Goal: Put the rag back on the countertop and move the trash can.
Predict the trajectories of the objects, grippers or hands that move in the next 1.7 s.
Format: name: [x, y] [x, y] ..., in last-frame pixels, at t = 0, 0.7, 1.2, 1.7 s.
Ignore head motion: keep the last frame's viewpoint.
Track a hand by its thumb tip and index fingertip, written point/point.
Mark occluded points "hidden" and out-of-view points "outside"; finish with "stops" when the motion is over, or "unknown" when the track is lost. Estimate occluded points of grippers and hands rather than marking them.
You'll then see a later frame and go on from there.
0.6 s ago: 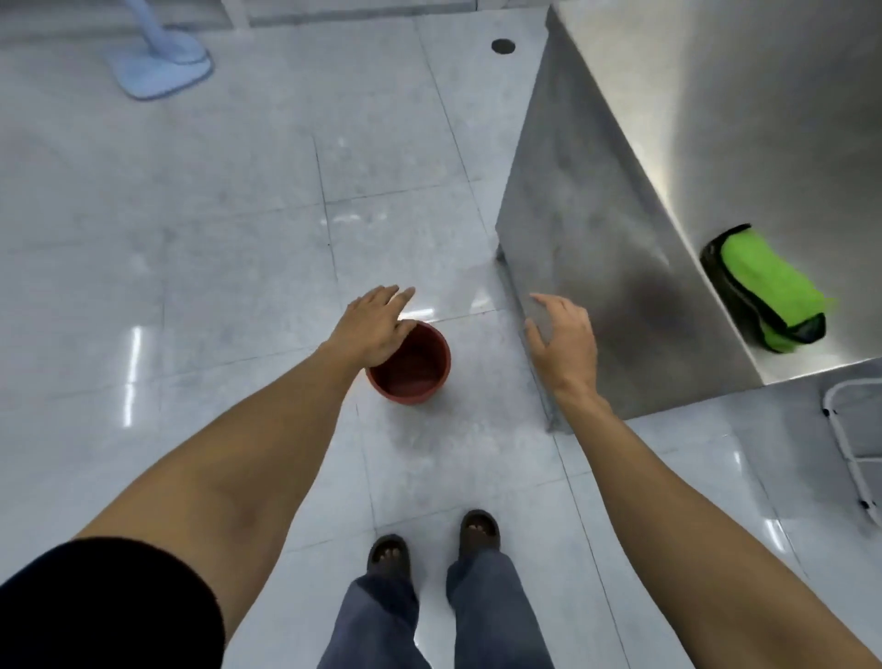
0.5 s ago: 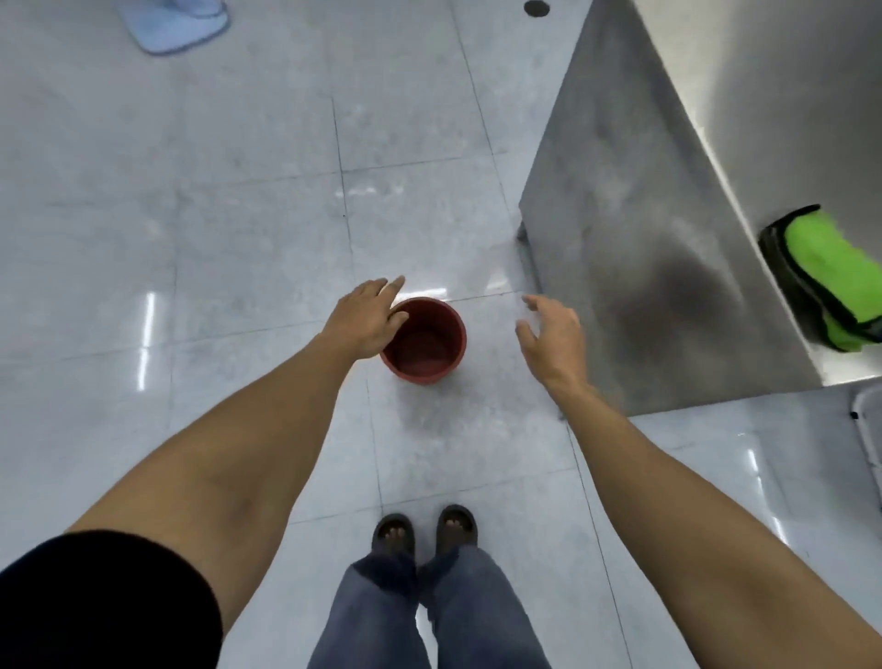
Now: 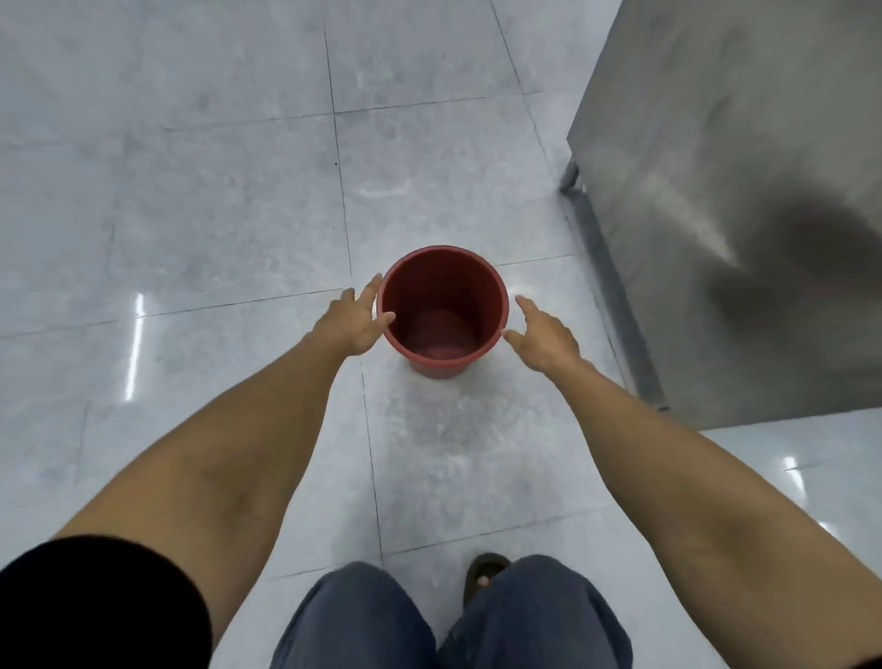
red plastic trash can: [442, 310] [473, 338] [652, 494] [779, 533]
left hand: [393, 311]/[378, 272] [424, 339]/[423, 298] [606, 464]/[625, 419] [732, 492]/[762, 454]
right hand: [502, 327]/[518, 293] [516, 370]/[541, 340] [699, 565]/[744, 547] [824, 612]/[874, 605]

